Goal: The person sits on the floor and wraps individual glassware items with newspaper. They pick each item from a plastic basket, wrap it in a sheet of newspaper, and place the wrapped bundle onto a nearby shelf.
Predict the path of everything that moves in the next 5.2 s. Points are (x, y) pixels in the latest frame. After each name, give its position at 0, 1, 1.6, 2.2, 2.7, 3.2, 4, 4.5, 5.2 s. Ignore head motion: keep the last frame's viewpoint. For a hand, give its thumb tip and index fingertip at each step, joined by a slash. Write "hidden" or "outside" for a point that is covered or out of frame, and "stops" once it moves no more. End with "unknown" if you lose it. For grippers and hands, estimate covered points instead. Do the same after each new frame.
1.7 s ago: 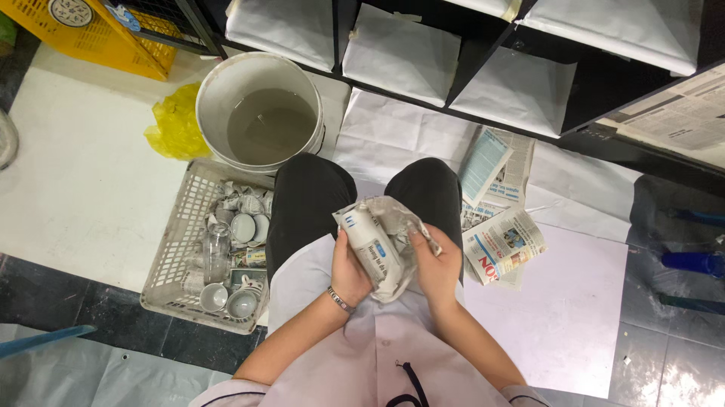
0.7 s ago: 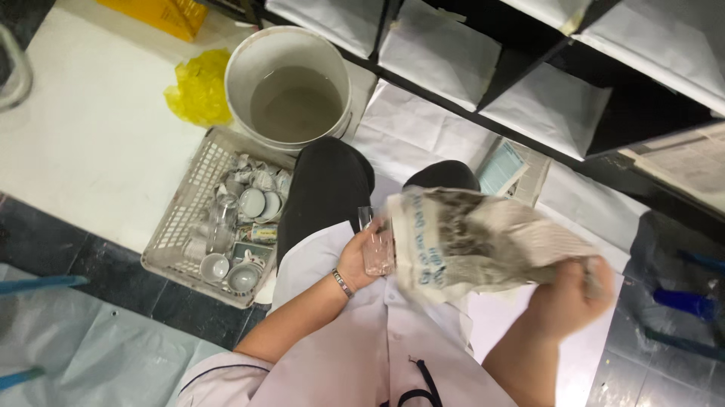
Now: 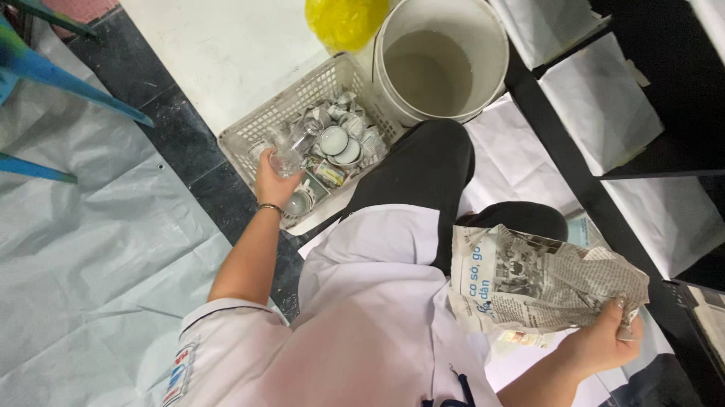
clear drinking glass: (282, 156) (305, 142) stops
newspaper sheet with black-and-white photo: (544, 280) (538, 300) (530, 275) (520, 287) (496, 278) (519, 289) (515, 270) (504, 275) (506, 265)
left hand: (303, 172)/(274, 150) (344, 175)/(328, 170) (433, 169)/(431, 148) (533, 216)/(528, 221) (496, 215)/(488, 215) (508, 225)/(531, 204) (489, 251)/(473, 246) (488, 246)/(470, 236) (514, 312)/(546, 281)
right hand: (615, 303)/(611, 296) (612, 317)/(613, 314) (623, 285)/(622, 282) (586, 279)/(587, 273) (554, 284)/(551, 283) (562, 325)/(603, 322) (511, 330)/(529, 326) (535, 322)/(521, 315) (528, 308)/(521, 315)

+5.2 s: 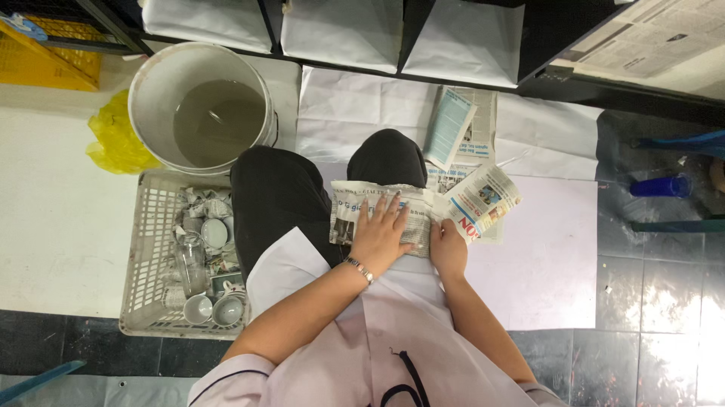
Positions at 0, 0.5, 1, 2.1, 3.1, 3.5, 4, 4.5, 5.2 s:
newspaper sheet with black-and-white photo: (383, 217) (389, 219) (388, 214) (393, 237) (388, 220) (389, 216) (396, 222) (401, 172) outside
left hand: (412, 247)/(406, 204) (388, 241)/(362, 193) (413, 270)/(415, 224) (365, 259)/(384, 244) (360, 225)/(354, 202) (386, 243)/(394, 210) (388, 249)/(377, 201) (367, 226)/(336, 187) (371, 231)/(361, 205)
right hand: (435, 224)/(439, 232) (438, 226)/(442, 233) (445, 239)/(452, 229) (426, 252)/(411, 247) (410, 227)/(426, 210) (410, 225)/(428, 200) (410, 232)/(431, 206) (423, 176)/(436, 169) outside

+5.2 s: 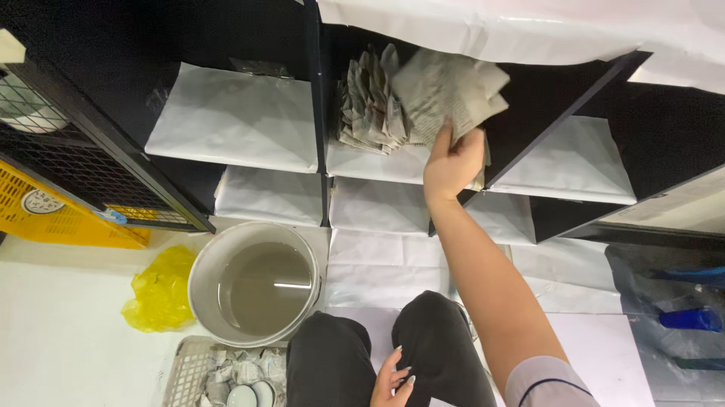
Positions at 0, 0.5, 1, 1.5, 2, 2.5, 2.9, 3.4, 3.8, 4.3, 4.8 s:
newspaper sheet with black-and-white photo: (450, 96) (384, 86) (372, 100) (405, 95) (370, 100) (382, 99) (369, 96) (351, 122) hidden hidden hidden
left hand: (411, 379)/(396, 348) (411, 376)/(401, 351) (411, 378)/(406, 357) (411, 376)/(412, 363) (413, 372)/(415, 364) (413, 371)/(416, 365) (405, 366)/(409, 359) (291, 400)/(304, 388) outside (267, 395)/(272, 399) (266, 395)/(268, 387)
right hand: (450, 122)/(456, 122) (388, 130)/(403, 112) (398, 139)/(393, 119) (398, 125)/(421, 97) (390, 135)/(390, 97) (394, 134)/(398, 113) (377, 153)/(394, 101) (308, 395)/(294, 382) outside outside outside

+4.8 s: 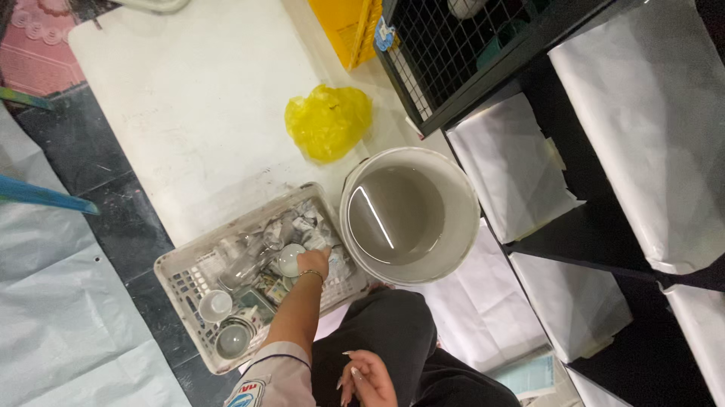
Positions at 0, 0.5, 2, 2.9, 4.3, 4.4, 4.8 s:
left hand: (323, 258)/(327, 253) (318, 253)/(316, 252) outside (451, 389)/(453, 387) outside outside outside
right hand: (357, 374)/(352, 355) (357, 376)/(350, 358) outside outside outside outside outside

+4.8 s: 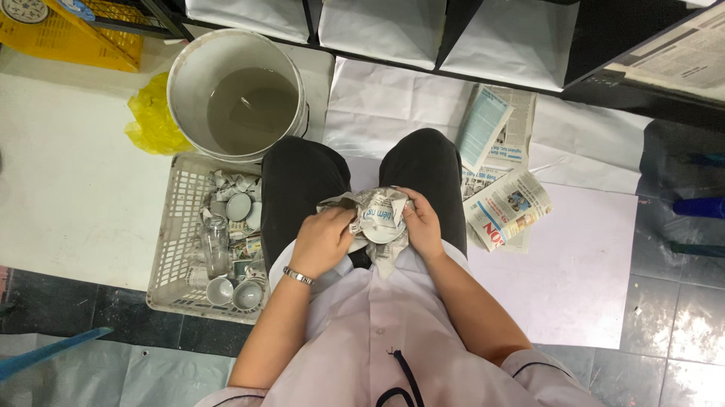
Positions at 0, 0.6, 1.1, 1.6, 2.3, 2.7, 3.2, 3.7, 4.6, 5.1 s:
crumpled newspaper sheet with blue headline: (374, 224) (375, 220) (386, 217) (392, 225) (379, 215) (377, 219) (389, 223) (413, 234) (422, 211) (432, 219)
small white saucer: (382, 225) (376, 223) (330, 223) (237, 252) (241, 234) (243, 224) (242, 202) stops
left hand: (353, 229)/(356, 212) (365, 226)/(357, 213) (309, 234)/(312, 225) (234, 255)/(226, 262) (243, 229)/(243, 240) (248, 226)/(251, 239) (305, 206)/(298, 186) (391, 250)/(408, 211) (401, 227)/(432, 202) (427, 259)/(439, 213)
right hand: (403, 203)/(397, 189) (400, 202)/(394, 190) (409, 199)/(402, 191) (414, 205)/(410, 197) (396, 195)/(387, 191) (407, 202)/(396, 197) (415, 220)/(413, 193) (436, 242)/(434, 217) (466, 199)/(481, 176) (370, 264)/(368, 225)

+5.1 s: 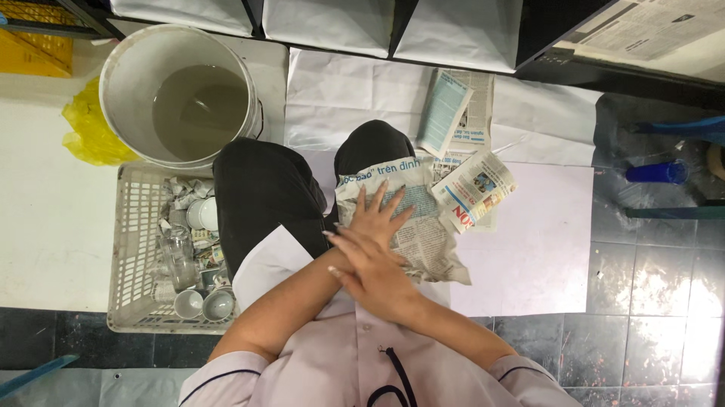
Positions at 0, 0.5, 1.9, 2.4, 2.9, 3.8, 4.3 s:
crumpled newspaper sheet with blue headline: (402, 217) (383, 219) (395, 219) (392, 206) (387, 208) (388, 212) (381, 221)
left hand: (400, 257)/(408, 210) (398, 266)/(401, 206) (397, 258)/(392, 245) (358, 209)/(351, 208) (348, 232)/(351, 223) (342, 244)/(341, 240) (345, 211)/(333, 211)
right hand: (337, 274)/(332, 235) (399, 206)/(400, 181) (438, 270)/(432, 244) (441, 239)/(438, 234) (428, 253)/(427, 242) (440, 240)/(438, 237) (432, 236)/(431, 238)

